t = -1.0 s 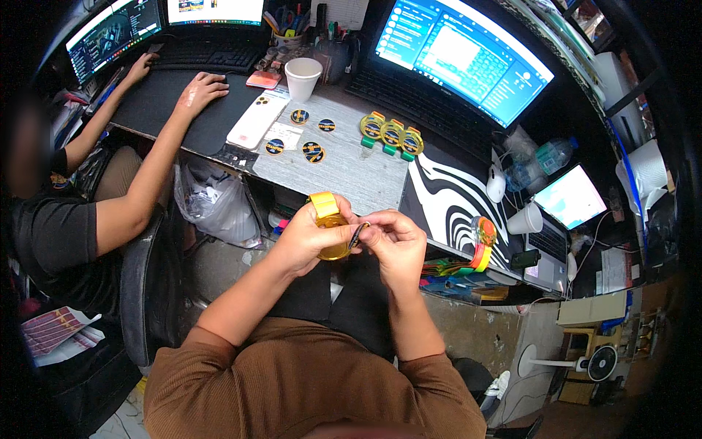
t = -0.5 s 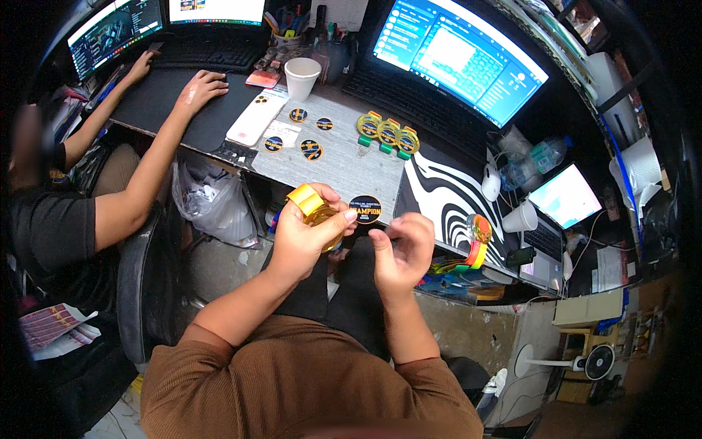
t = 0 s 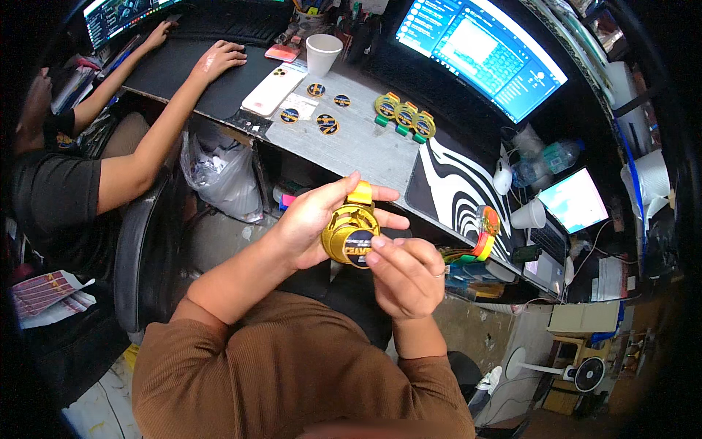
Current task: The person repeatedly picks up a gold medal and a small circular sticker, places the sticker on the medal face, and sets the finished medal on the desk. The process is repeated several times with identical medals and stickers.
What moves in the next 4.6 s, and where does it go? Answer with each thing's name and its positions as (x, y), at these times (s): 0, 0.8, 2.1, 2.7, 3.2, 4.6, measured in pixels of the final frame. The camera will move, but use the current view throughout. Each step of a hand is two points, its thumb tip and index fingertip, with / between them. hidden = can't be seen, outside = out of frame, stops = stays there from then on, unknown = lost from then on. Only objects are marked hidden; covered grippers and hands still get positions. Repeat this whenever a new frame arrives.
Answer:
gold medal with multicolored ribbon: (349, 233) (356, 246) (354, 265) (358, 275) (362, 259) (335, 265)
round black CHAMPION sticker: (359, 247) (351, 261) (348, 274) (351, 288) (356, 279) (335, 273)
left hand: (351, 169)/(394, 194) (352, 174)/(403, 201) (365, 234)/(410, 214) (368, 232)/(415, 221) (377, 263)/(399, 202) (328, 212)/(373, 225)
right hand: (375, 261)/(371, 252) (361, 277)/(360, 269) (369, 289)/(359, 284) (372, 305)/(364, 299) (364, 306)/(357, 306) (322, 315)/(325, 283)

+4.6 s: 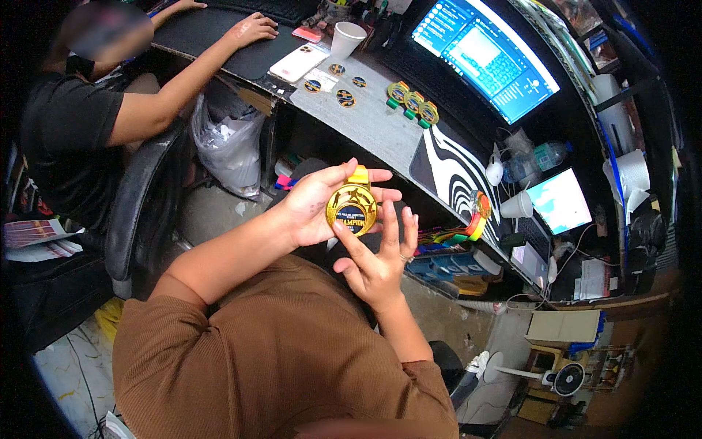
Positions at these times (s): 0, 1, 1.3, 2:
gold medal with multicolored ribbon: (351, 210) (364, 214) stops
round black CHAMPION sticker: (350, 218) (363, 224) stops
left hand: (352, 158)/(389, 177) (349, 165)/(387, 174) (352, 170)/(390, 180) (358, 175)/(391, 186)
right hand: (334, 258)/(340, 226) (372, 228)/(390, 202) (378, 219)/(394, 204) (353, 226)/(388, 199)

